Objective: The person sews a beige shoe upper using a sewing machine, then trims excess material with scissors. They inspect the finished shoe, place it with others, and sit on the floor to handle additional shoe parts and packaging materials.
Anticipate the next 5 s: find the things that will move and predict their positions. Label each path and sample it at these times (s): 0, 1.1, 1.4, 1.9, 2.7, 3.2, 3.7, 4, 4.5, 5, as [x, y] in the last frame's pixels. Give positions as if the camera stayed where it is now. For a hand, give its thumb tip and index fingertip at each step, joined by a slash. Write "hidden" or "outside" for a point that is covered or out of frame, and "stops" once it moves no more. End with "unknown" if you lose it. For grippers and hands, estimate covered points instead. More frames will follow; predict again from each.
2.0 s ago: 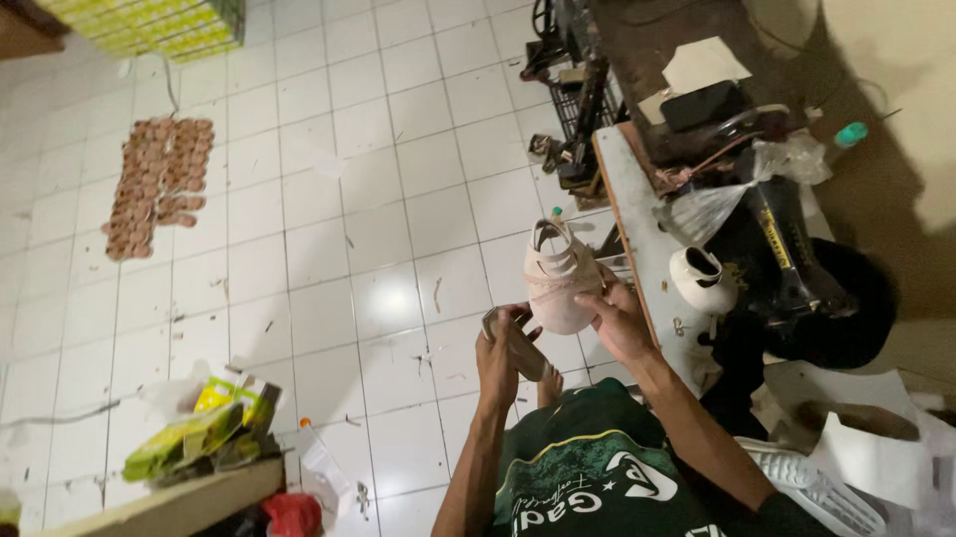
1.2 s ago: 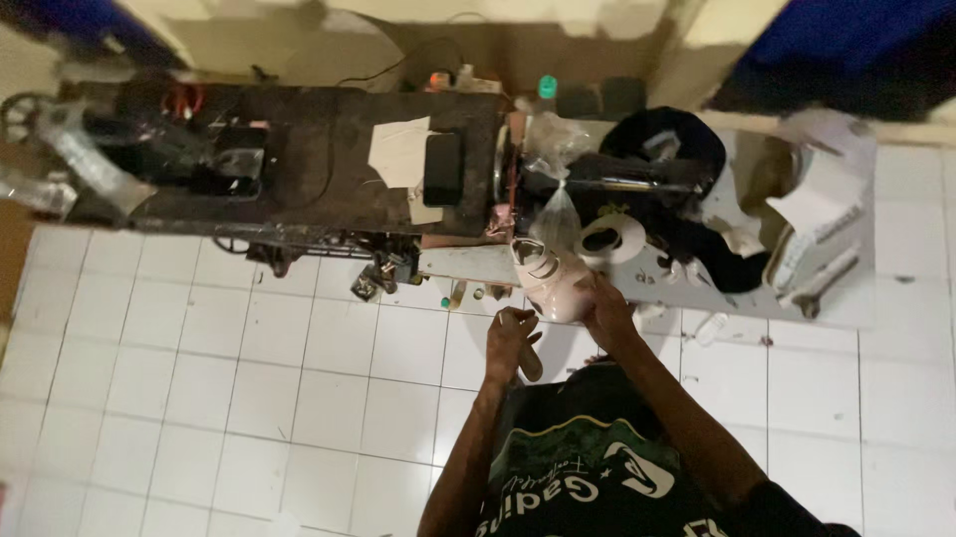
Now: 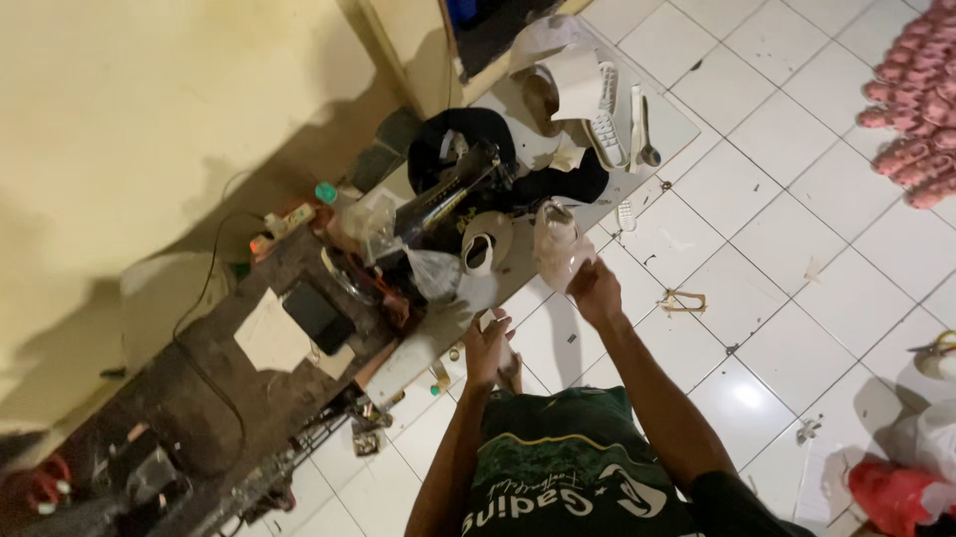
pale pink strapped shoe: [560, 248] [576, 208] [586, 197] [571, 203] [555, 191] stops
small beige shoe sole: [490, 327] [577, 319] [593, 327] [575, 314] [508, 257] [505, 249] stops
white shoe upper: [485, 243] hidden hidden hidden [478, 225] [471, 221] stops
left hand: [507, 310]/[499, 298] [559, 200]/[563, 176] [562, 200]/[559, 195] [539, 218]/[534, 193] [492, 256]/[494, 235] [507, 296]/[505, 271] [536, 333]/[541, 321] [530, 373]/[529, 359] [443, 408]/[468, 401] [359, 485]/[394, 470]
right hand: [594, 244]/[587, 249] [570, 325]/[567, 321] [583, 332]/[582, 328] [569, 324]/[564, 320] [496, 295]/[511, 259] [537, 359]/[545, 347] [564, 378]/[563, 377] [537, 356]/[527, 355] [473, 442]/[460, 406] [413, 517]/[392, 473]

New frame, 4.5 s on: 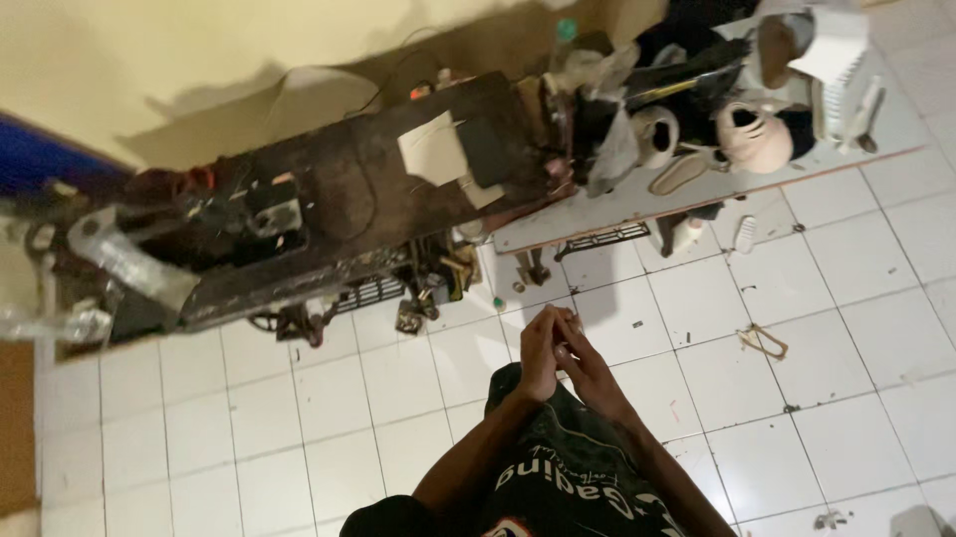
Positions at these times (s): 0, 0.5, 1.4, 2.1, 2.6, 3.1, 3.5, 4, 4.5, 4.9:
red-handled scissors: [191, 183] [191, 183] [191, 183] [191, 183] [191, 183] [191, 183] [214, 252] [207, 406] [231, 437] [293, 474]
left hand: [549, 305]/[569, 313] [449, 332]/[480, 336] [257, 418]/[273, 404] [229, 337]/[246, 332] [251, 336]/[264, 332] [97, 348]/[94, 334] [87, 337]/[68, 321] [197, 363]/[208, 350] [316, 443]/[330, 425] [358, 473]/[369, 453]
right hand: [558, 349]/[557, 316] [482, 382]/[474, 340] [319, 321]/[327, 344] [350, 234]/[348, 246] [339, 243]/[352, 257] [338, 227]/[347, 221] [358, 286]/[365, 287] [405, 383]/[399, 387] [362, 384]/[365, 376] [417, 413]/[417, 411]

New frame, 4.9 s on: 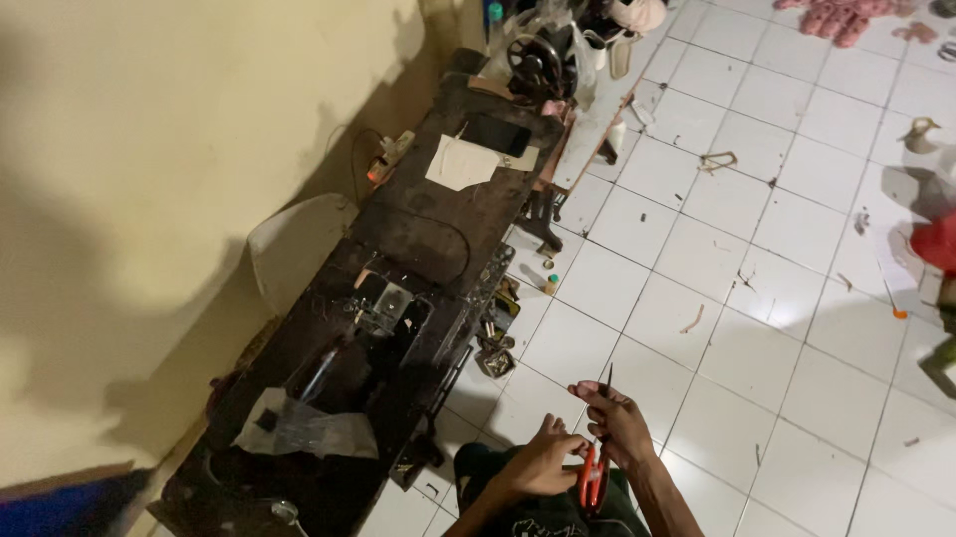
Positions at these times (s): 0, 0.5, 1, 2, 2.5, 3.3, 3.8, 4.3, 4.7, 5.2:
red-handled scissors: [596, 462] [514, 413] [366, 298] [381, 296] [372, 200] outside outside outside outside outside
heart-shaped off-white cushion: [302, 249] [302, 249] [299, 262] [304, 268] [280, 159] outside outside outside outside outside
left hand: [596, 475]/[584, 455] [405, 297]/[396, 285] [317, 281]/[304, 287] [293, 289]/[305, 292] [350, 276]/[338, 253] outside [857, 527]/[834, 499] outside outside outside
right hand: [586, 389]/[583, 389] [517, 330]/[502, 338] [434, 286]/[431, 290] [429, 309]/[428, 315] [474, 234]/[445, 241] outside outside outside outside outside

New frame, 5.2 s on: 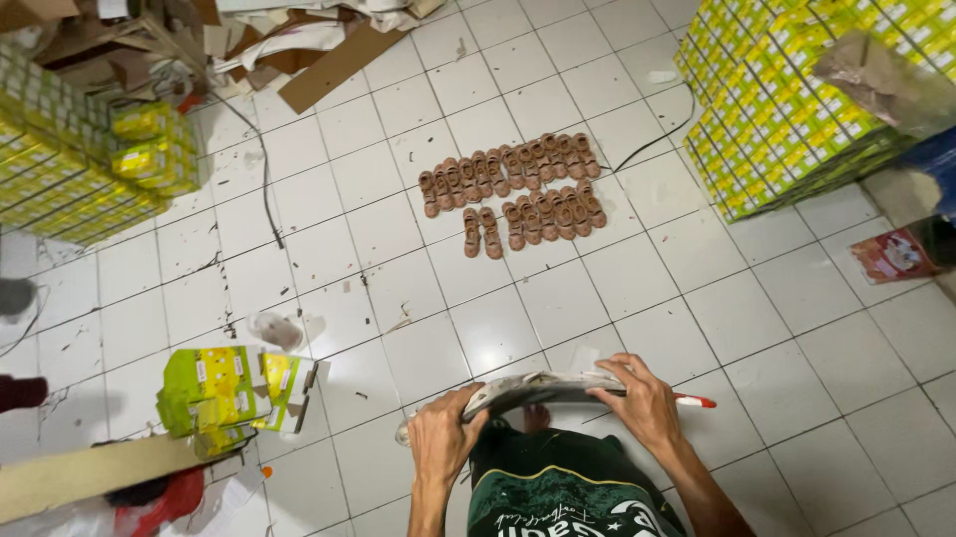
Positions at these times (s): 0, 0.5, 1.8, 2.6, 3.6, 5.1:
red-handled scissors: [687, 400] [682, 323] [806, 218] [777, 208] [732, 275] outside
heart-shaped off-white cushion: [530, 389] [551, 235] [691, 215] [686, 295] stops
left hand: [484, 414]/[478, 388] [532, 268]/[524, 256] [678, 235]/[654, 249] [725, 318]/[714, 329] [700, 322]/[674, 334] outside
right hand: [592, 393]/[600, 361] [671, 285]/[671, 280] [751, 230]/[746, 228] [726, 232]/[715, 230] [710, 312]/[695, 328] outside

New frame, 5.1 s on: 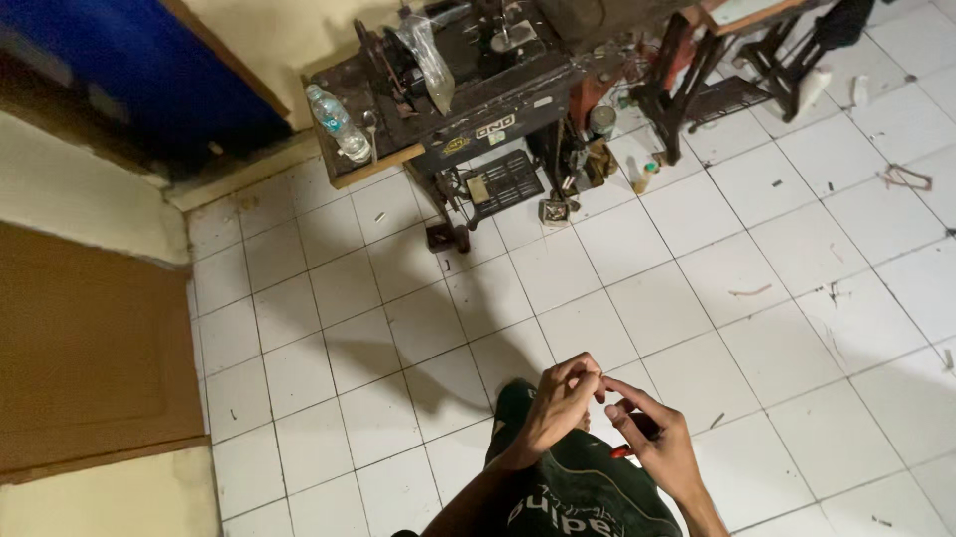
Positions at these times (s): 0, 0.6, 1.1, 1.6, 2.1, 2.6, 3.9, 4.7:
red-handled scissors: [629, 446] [731, 326] [819, 322] outside outside outside [737, 422] outside
left hand: [589, 377]/[594, 387] [736, 274]/[738, 264] [912, 280]/[928, 270] outside outside outside [824, 510]/[793, 501] outside
right hand: [611, 410]/[603, 385] [755, 286]/[738, 279] [872, 295]/[888, 298] outside outside outside [740, 467]/[740, 483] outside

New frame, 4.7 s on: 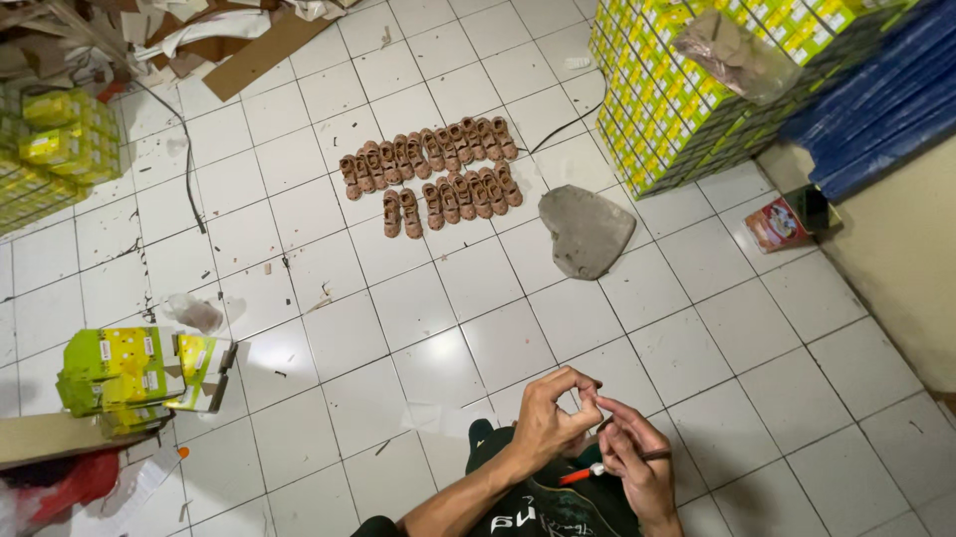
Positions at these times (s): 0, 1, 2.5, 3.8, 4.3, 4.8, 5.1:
red-handled scissors: [593, 471] [635, 214] [564, 70] [482, 286] [486, 288] [498, 273] [511, 239]
white paper strip: [436, 419] [436, 419] [436, 419] [436, 419] [436, 426] [466, 346] [481, 301]
left hand: [592, 395]/[588, 389] [604, 184]/[601, 193] [542, 136]/[528, 142] [469, 403]/[469, 434] [463, 395]/[466, 417] [491, 348]/[486, 356] [493, 286]/[483, 295]
right hand: [611, 429]/[600, 401] [617, 198]/[609, 199] [541, 125]/[554, 121] [489, 326]/[454, 326] [490, 324]/[463, 327] [490, 309]/[477, 308] [494, 273]/[482, 269]

